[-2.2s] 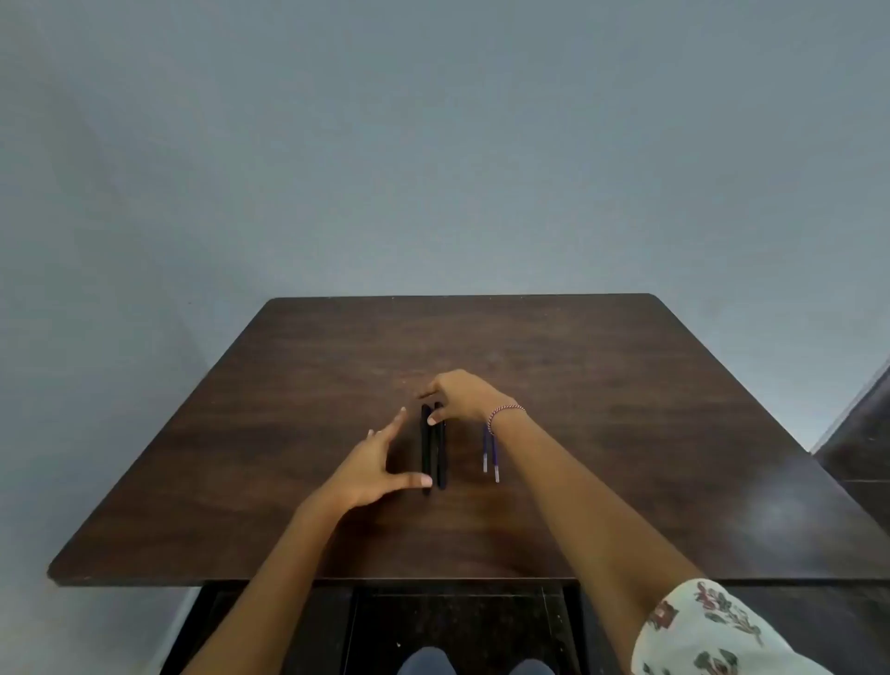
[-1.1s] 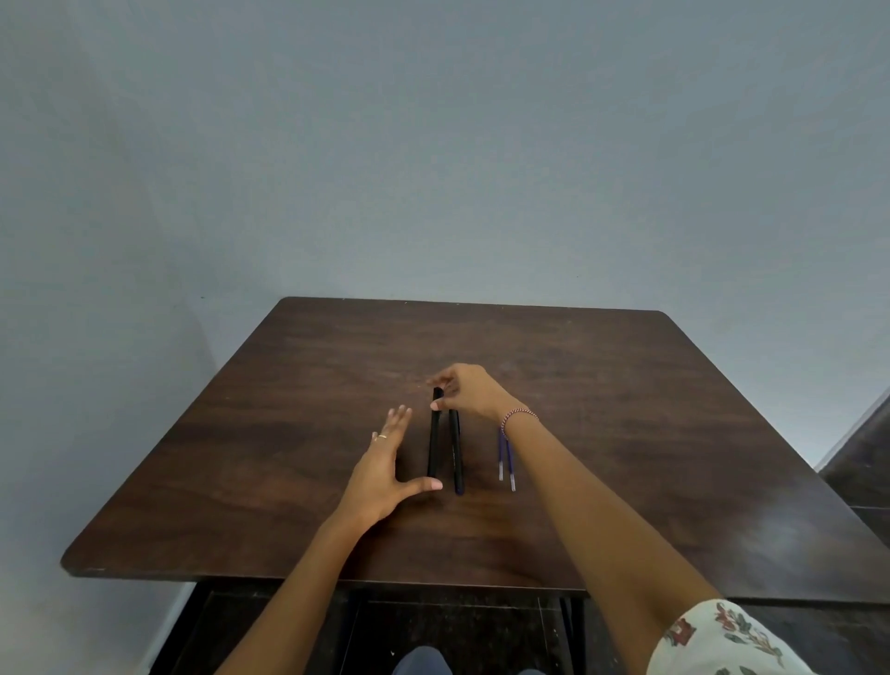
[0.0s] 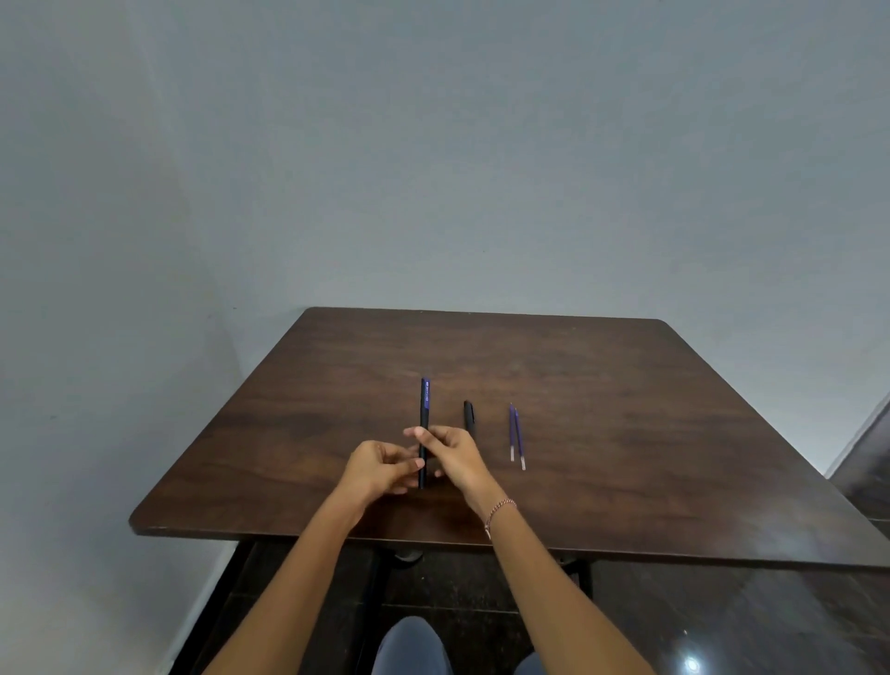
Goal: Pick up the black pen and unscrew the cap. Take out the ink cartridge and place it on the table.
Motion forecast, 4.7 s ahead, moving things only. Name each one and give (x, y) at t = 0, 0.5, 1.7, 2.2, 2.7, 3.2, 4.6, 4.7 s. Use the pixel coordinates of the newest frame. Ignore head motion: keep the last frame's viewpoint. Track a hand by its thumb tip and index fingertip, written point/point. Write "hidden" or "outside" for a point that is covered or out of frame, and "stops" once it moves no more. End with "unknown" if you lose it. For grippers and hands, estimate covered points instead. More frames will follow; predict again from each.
black pen barrel: (423, 451) (430, 457) (434, 469) (436, 457) (436, 458) (440, 453) (424, 468) (425, 468)
black pen cap: (426, 398) (431, 405) (429, 408) (436, 391) (416, 378) (417, 414) hidden hidden
left hand: (420, 461)/(420, 459) (425, 403)/(431, 401) (429, 409)/(435, 407) (438, 394)/(451, 390) (418, 385)/(419, 389) (412, 419)/(405, 420) (427, 414)/(440, 407) (425, 414)/(435, 408)
right hand: (417, 427)/(404, 431) (419, 439)/(416, 439) (426, 450)/(419, 444) (430, 438)/(418, 444) (430, 437)/(418, 440) (437, 431)/(424, 430) (420, 449)/(410, 445) (419, 450)/(410, 448)

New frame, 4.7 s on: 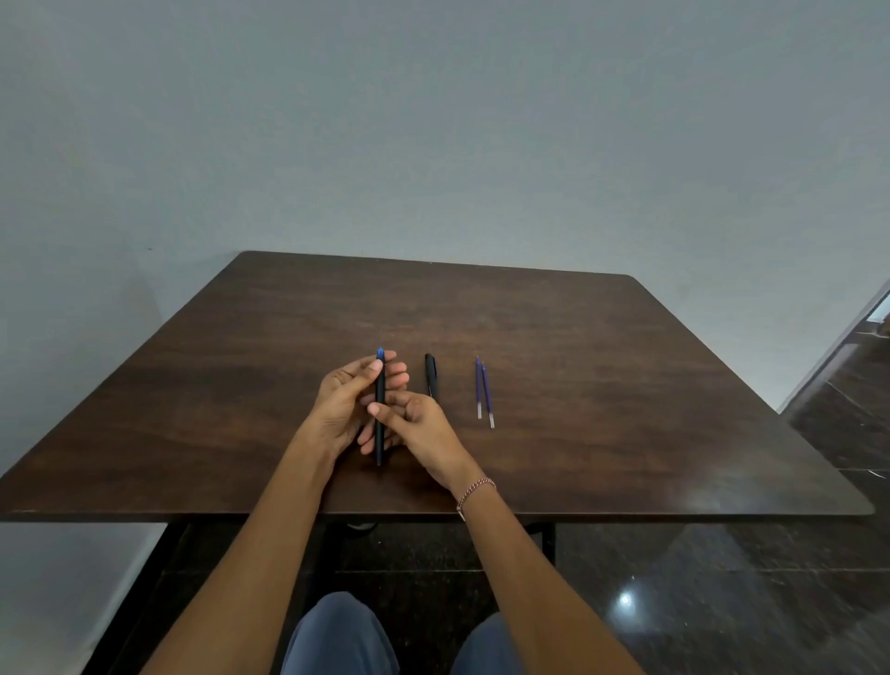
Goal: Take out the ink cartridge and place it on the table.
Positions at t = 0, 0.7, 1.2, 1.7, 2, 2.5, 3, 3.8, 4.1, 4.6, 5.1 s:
left hand: (380, 366)/(392, 358) (362, 350)/(388, 347) (369, 356)/(372, 348) (374, 364)/(371, 340) (357, 360)/(381, 351) (368, 360)/(374, 341) (365, 366)/(375, 343) (372, 368)/(374, 346) (365, 364)/(379, 348) (370, 368)/(361, 332) (374, 368)/(369, 342)

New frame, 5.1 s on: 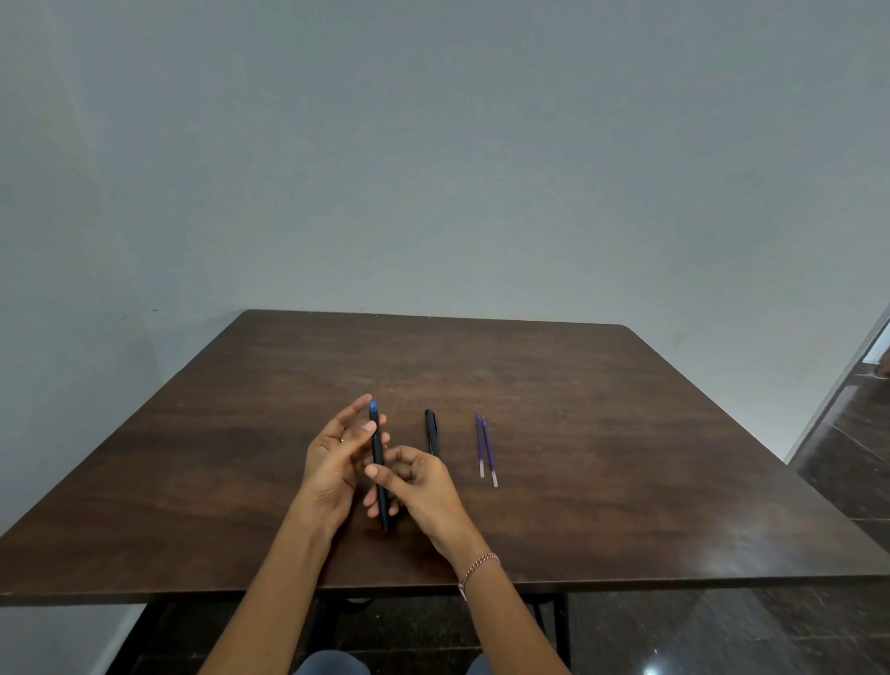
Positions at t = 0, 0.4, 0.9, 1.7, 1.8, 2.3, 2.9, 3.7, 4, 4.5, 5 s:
black pen barrel: (381, 490) (382, 489) (379, 493) (379, 495) (379, 495) (380, 496) (380, 495) (380, 495) (393, 469) (406, 460) (388, 481)
blue-tipped pen grip section: (374, 420) (376, 419) (376, 424) (377, 427) (377, 428) (375, 427) (360, 421) (346, 422) (378, 435) (379, 448) (379, 448)
black ink cartridge: hidden hidden hidden hidden hidden hidden (365, 445) (365, 430) (390, 409) (410, 399) (379, 419)
left hand: (374, 427)/(369, 400) (366, 428)/(379, 409) (382, 432)/(378, 403) (366, 421)/(383, 408) (371, 427)/(384, 412) (369, 429)/(376, 410) (361, 422)/(356, 403) (349, 425)/(338, 403) (372, 443)/(379, 420) (365, 420)/(365, 407) (372, 422)/(376, 412)
right hand: (367, 467)/(365, 464) (369, 464)/(372, 439) (366, 466)/(370, 447) (364, 467)/(372, 451) (365, 467)/(373, 451) (363, 470)/(372, 452) (360, 474)/(370, 454) (362, 470)/(371, 447) (379, 455)/(392, 434) (394, 440)/(403, 436) (373, 458)/(380, 450)

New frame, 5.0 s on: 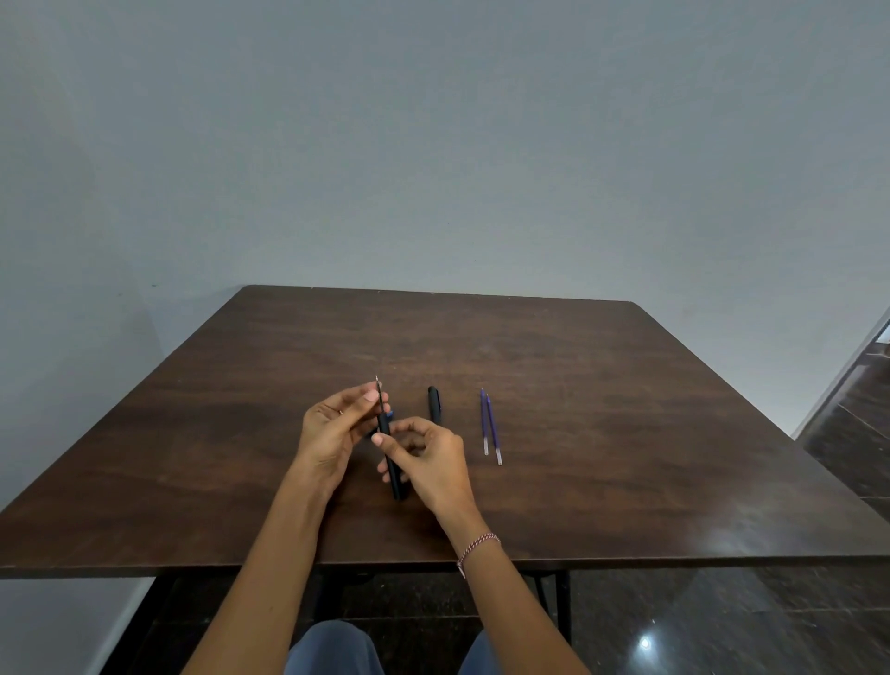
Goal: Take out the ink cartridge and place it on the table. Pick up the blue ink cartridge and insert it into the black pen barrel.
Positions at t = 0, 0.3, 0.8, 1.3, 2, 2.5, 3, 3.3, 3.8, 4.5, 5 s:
black pen barrel: (391, 458) (388, 463) (385, 467) (386, 462) (386, 461) (400, 441) (420, 423) (429, 416) (418, 410) stops
black ink cartridge: (380, 395) (365, 401) (343, 400) (319, 389) (307, 429) stops
left hand: (374, 399)/(378, 388) (357, 392)/(359, 382) (331, 379)/(325, 372) (311, 356)/(305, 352) (320, 395)/(306, 394) (373, 396)/(367, 385) (409, 413)/(415, 399) (421, 424)/(421, 400) (422, 420)/(410, 400) stops
right hand: (375, 435)/(382, 427) (368, 442)/(378, 431) (362, 449)/(372, 435) (366, 445)/(376, 434) (367, 443)/(377, 430) (389, 420)/(401, 416) (416, 409)/(425, 404) (426, 404)/(434, 400) (486, 390)/(490, 390) (511, 419)/(511, 415) (502, 413)/(516, 411)

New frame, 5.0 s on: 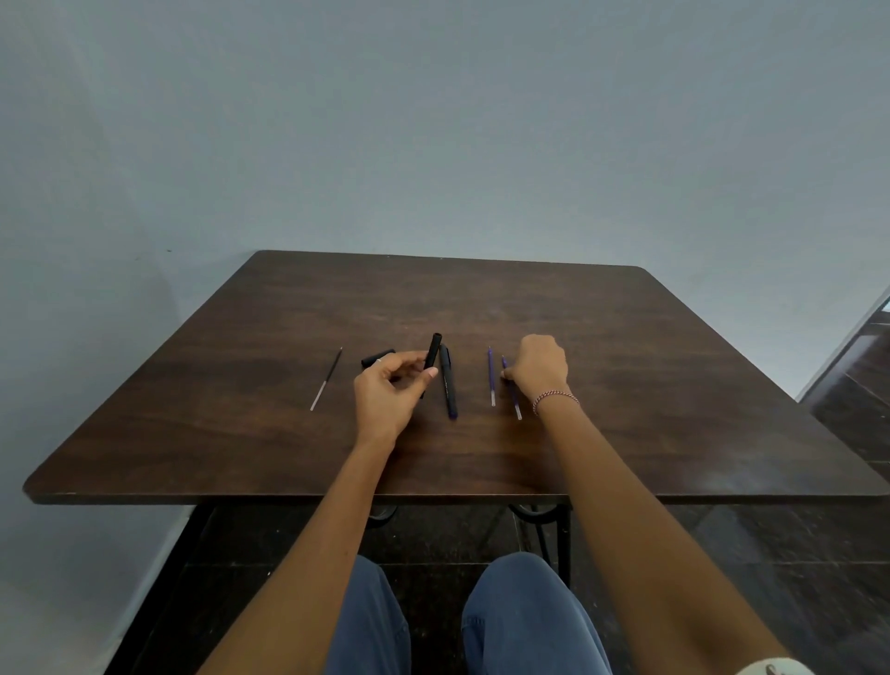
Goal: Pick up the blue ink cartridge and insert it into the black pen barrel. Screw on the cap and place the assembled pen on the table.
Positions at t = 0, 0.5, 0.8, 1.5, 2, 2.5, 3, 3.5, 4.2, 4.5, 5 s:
black pen barrel: (430, 362) (432, 361) (433, 363) (435, 375) (436, 377) (432, 376) (428, 374) (407, 358) (381, 349) stops
blue-tipped pen grip section: (396, 375) (396, 375) (396, 375) (396, 375) (396, 375) (396, 375) (396, 375) (396, 375) (396, 375) (396, 375) (425, 348)
blue ink cartridge: (512, 388) (525, 368) (517, 353) (521, 340) (497, 346) (476, 352) (468, 346) (428, 320) (389, 309) (382, 307) (380, 305)
left hand: (434, 374)/(425, 352) (436, 375)/(431, 352) (436, 376)/(432, 353) (439, 385)/(437, 366) (441, 389)/(439, 369) (437, 387)/(435, 370) (435, 384)/(431, 367) (414, 366)/(401, 351) (390, 359)/(376, 347) stops
right hand: (509, 369)/(522, 368) (526, 364)/(529, 363) (522, 344)/(544, 332) (527, 334)/(564, 321) (503, 341)/(529, 321) (491, 346)/(492, 338) (496, 342)/(490, 331) (508, 338)/(494, 334) (423, 341)/(413, 336) (399, 360)/(394, 362) (389, 361)/(402, 373)

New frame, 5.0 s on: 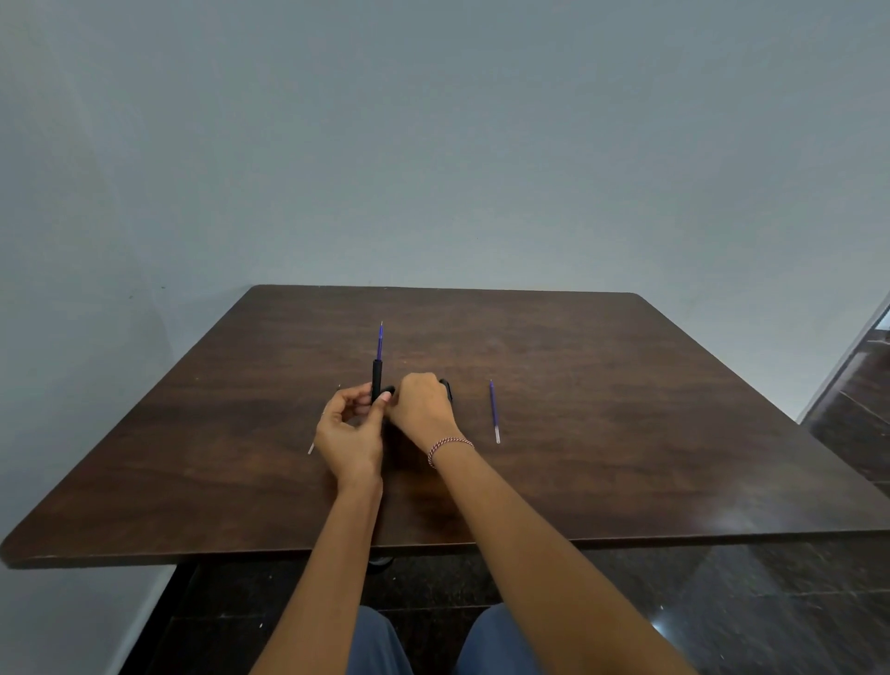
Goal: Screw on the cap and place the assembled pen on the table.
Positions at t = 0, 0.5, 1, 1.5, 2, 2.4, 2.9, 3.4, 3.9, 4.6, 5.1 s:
black pen barrel: (375, 385) (399, 392) (429, 410) stops
blue-tipped pen grip section: (426, 391) (459, 363) (526, 365) (514, 363) (511, 364) (497, 368) (496, 369) (484, 376) (474, 384) (473, 377) (480, 384)
blue ink cartridge: (380, 344) (418, 351) (471, 383) (471, 385) (469, 386) (465, 388) (464, 388) (458, 391) hidden hidden hidden
left hand: (386, 395)/(371, 384) (409, 402)/(397, 386) (433, 421)/(434, 404) (431, 422)/(432, 407) (430, 421)/(429, 406) (431, 421)/(430, 405) (430, 421)/(433, 405) (430, 422)/(431, 406) (428, 421)/(430, 406) (433, 422)/(432, 404) (436, 424)/(437, 407)
right hand: (388, 399)/(402, 410) (461, 362)/(468, 344) (526, 363)/(534, 352) (514, 364)/(523, 349) (513, 366)/(522, 348) (498, 370)/(507, 352) (497, 370)/(507, 352) (484, 376)/(491, 362) (471, 387)/(476, 369) (479, 388)/(486, 350) (471, 390)/(478, 355)

